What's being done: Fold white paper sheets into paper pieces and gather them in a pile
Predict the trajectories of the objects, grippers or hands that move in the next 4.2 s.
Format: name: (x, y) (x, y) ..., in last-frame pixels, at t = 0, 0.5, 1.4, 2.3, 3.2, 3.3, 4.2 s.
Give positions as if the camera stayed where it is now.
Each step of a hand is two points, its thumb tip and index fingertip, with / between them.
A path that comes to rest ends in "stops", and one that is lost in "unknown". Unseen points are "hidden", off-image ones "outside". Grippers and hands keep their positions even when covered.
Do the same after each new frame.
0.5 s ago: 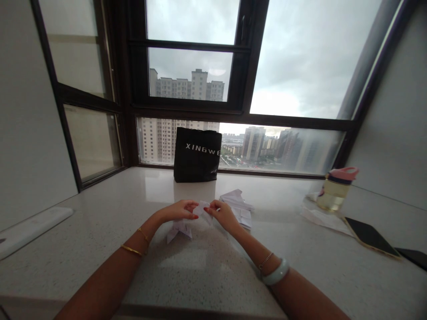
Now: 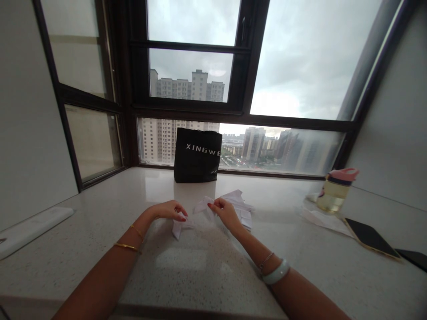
folded white paper piece: (202, 207) (206, 204) (202, 211) (203, 213) (203, 211) (204, 211) (253, 247)
folded white paper piece: (179, 226) (196, 203) (194, 206) (198, 216) (200, 211) (201, 211) (241, 243)
left hand: (185, 222)/(186, 218) (198, 211)/(197, 208) (194, 199)/(195, 196) (202, 211)/(205, 206) (204, 220)/(206, 204) (204, 220)/(206, 204) (208, 224)/(209, 213)
right hand: (209, 204)/(214, 210) (210, 202)/(212, 206) (204, 210)/(206, 215) (204, 211)/(206, 211) (205, 209)/(209, 212) (206, 209)/(209, 212) (249, 236)/(254, 231)

